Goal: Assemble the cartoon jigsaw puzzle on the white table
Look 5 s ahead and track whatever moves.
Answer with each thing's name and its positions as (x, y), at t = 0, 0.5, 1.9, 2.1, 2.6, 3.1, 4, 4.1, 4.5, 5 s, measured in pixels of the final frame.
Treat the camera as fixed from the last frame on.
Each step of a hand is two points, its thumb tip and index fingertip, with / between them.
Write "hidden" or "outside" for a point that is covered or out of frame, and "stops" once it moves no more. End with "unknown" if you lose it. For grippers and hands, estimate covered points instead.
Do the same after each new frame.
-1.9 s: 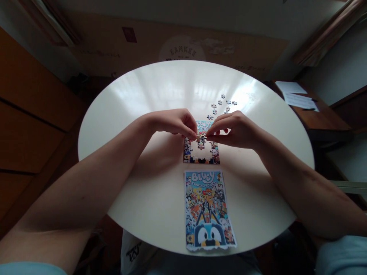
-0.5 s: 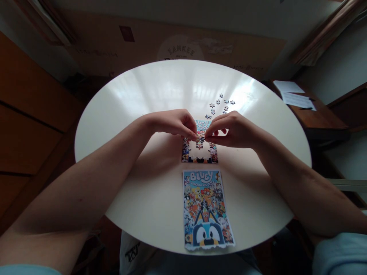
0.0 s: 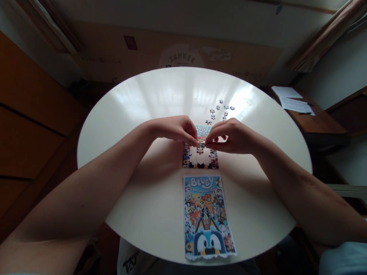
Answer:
left hand: (197, 147)/(194, 148) (197, 148)/(194, 148) (197, 143)/(204, 145) (198, 143)/(205, 144) (199, 143)/(204, 144) (197, 142)/(203, 145) (195, 141)/(199, 142) (195, 141)/(201, 140) (193, 140)/(200, 140) (193, 139)/(203, 146)
right hand: (208, 147)/(207, 148) (208, 147)/(206, 148) (212, 143)/(209, 145) (214, 143)/(210, 145) (215, 142)/(210, 144) (211, 141)/(209, 142) (209, 142)/(209, 142) stops

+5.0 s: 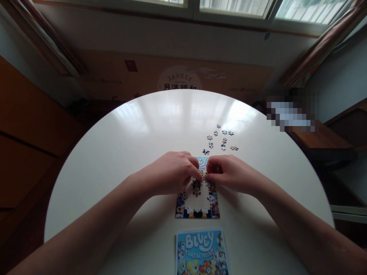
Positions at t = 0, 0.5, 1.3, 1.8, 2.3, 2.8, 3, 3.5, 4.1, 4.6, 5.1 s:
left hand: (191, 177)/(203, 185) (190, 176)/(203, 184) (186, 160)/(197, 169) (164, 144)/(170, 143) (167, 145)/(170, 140) (167, 141)/(173, 136) (165, 141)/(172, 137) (165, 141)/(170, 140) stops
right hand: (208, 177)/(211, 178) (214, 161)/(217, 161) (214, 156)/(225, 168) (232, 153)/(218, 156) (224, 161)/(218, 165) (234, 157)/(231, 161) (255, 129)/(252, 129) (248, 129)/(241, 122) (243, 133)/(235, 131) (251, 124)/(242, 119) (250, 124)/(246, 115)

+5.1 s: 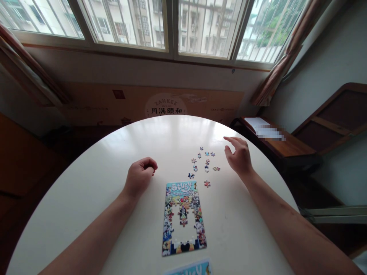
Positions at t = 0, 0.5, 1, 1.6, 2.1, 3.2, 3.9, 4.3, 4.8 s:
pink and orange jigsaw piece: (208, 184) (208, 184) (208, 184) (208, 184) (212, 186) (196, 202) (187, 201) (180, 210) (176, 214)
left hand: (151, 172)/(156, 170) (154, 173)/(160, 168) (156, 169)/(160, 168) (154, 171)/(161, 168) (155, 172)/(160, 168) (185, 194)/(190, 190) (186, 207)/(183, 198) (175, 206)/(173, 201) (171, 211)/(171, 208)
right hand: (228, 146)/(224, 138) (216, 166)/(212, 167) (216, 190)/(211, 190) (217, 185)/(217, 183) (217, 188)/(213, 190) (203, 204)/(201, 201) (190, 206)/(190, 206) (185, 217)/(182, 219) (186, 219)/(178, 222)

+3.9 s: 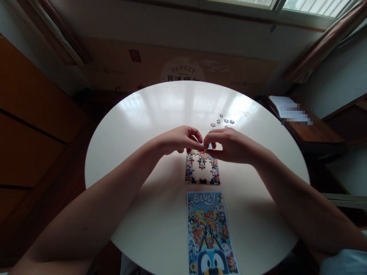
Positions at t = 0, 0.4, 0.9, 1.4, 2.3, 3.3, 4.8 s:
pink and orange jigsaw piece: (204, 149) (198, 155) (193, 160) stops
left hand: (204, 152)/(202, 147) (194, 151)/(192, 149) (189, 157)/(188, 156) (188, 156)/(188, 155) (188, 156)/(187, 155) (185, 154)/(179, 148) (173, 115)/(174, 129)
right hand: (207, 152)/(207, 152) (203, 159)/(199, 161) (201, 163)/(195, 165) (202, 164)/(194, 165) (208, 159)/(202, 162) (218, 149)/(213, 153) (261, 115)/(259, 123)

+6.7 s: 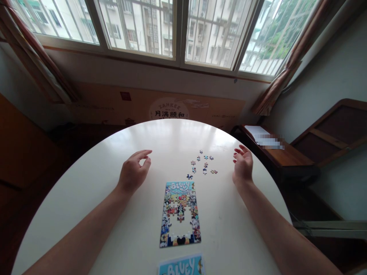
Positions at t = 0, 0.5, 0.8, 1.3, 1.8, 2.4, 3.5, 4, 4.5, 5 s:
dark multicolored jigsaw piece: (214, 172) (214, 172) (214, 172) (214, 172) (214, 172) (215, 171) (216, 174) (197, 188) (183, 196) (184, 192)
left hand: (150, 158)/(153, 153) (149, 159)/(153, 155) (150, 159)/(151, 150) (150, 159)/(151, 151) (150, 160)/(152, 153) (150, 160)/(153, 154) (152, 161)/(156, 155) (175, 183)/(181, 184) (184, 196)/(184, 199) (183, 193)/(181, 197)
right hand: (235, 155)/(239, 147) (235, 156)/(239, 147) (236, 156)/(240, 147) (237, 155)/(241, 147) (229, 155)/(228, 147) (220, 173)/(215, 171) (219, 175)/(219, 175) (199, 189)/(199, 185) (186, 201)/(181, 183) (192, 191)/(189, 184)

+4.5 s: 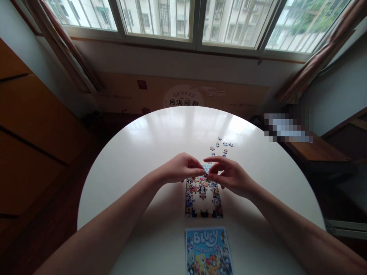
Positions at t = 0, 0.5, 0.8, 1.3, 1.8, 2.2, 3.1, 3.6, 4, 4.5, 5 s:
right hand: (208, 179)/(202, 163) (214, 170)/(211, 164) (211, 178)/(209, 170) (213, 174)/(210, 167) (212, 175)/(209, 167) (214, 174)/(210, 166) (217, 174)/(212, 162) stops

